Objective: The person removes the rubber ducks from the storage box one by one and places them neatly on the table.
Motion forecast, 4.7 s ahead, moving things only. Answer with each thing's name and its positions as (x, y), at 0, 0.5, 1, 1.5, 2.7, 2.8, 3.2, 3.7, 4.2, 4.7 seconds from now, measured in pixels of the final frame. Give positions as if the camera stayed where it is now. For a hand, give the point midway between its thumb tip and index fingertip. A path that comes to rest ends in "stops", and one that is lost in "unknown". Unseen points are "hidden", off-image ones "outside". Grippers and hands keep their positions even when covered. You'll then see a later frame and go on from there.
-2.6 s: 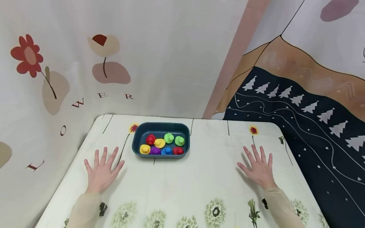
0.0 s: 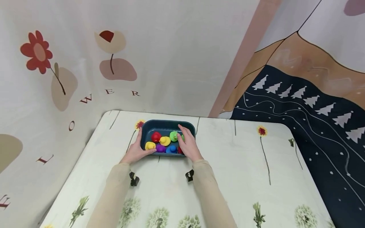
green rubber duck: (174, 136) (175, 136) (173, 137) (170, 140) (186, 139) (188, 140) (196, 139) (206, 140) (216, 142) (221, 141)
right hand: (173, 130) (170, 134) (167, 137) (164, 140) (181, 139) (183, 139) (191, 138) (201, 139) (211, 141) (216, 139)

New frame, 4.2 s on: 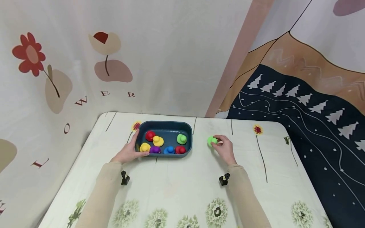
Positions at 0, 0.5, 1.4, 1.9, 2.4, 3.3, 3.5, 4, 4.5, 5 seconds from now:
green rubber duck: (212, 141) (217, 140) (220, 138) stops
right hand: (207, 140) (213, 139) (214, 138) (214, 135) (208, 131) (187, 136) (182, 137) (166, 142) (163, 144) (162, 148)

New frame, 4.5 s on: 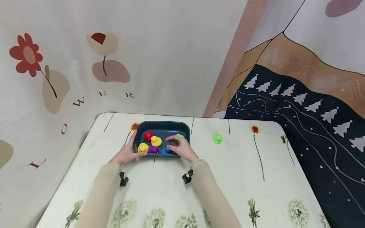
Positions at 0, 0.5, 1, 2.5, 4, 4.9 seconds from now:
blue rubber duck: (167, 150) (166, 149) (166, 150) (173, 143) (212, 143) (228, 144)
right hand: (161, 144) (160, 148) (160, 149) (168, 142) (209, 140) (224, 142)

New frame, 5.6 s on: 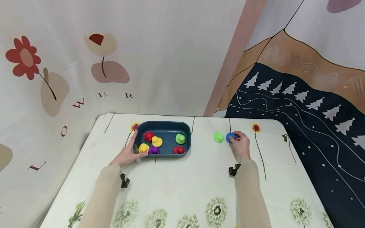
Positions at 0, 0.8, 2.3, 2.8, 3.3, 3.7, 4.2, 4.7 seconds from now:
right hand: (226, 135) (225, 136) (199, 147) (189, 147) (175, 149) (173, 147) (171, 149) (167, 149)

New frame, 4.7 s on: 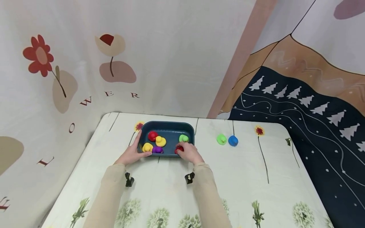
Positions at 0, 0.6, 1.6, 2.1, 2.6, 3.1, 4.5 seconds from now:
red rubber duck: (180, 149) (180, 150) (184, 143) (192, 141) (203, 144) (213, 151) (241, 153)
right hand: (171, 149) (174, 151) (179, 142) (187, 140) (198, 143) (209, 149) (239, 151)

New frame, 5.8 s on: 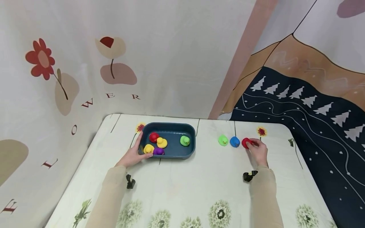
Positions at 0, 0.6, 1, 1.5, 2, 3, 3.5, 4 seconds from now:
right hand: (245, 141) (249, 138) (246, 138) (234, 142) (216, 148) (192, 144) (176, 147) (162, 149)

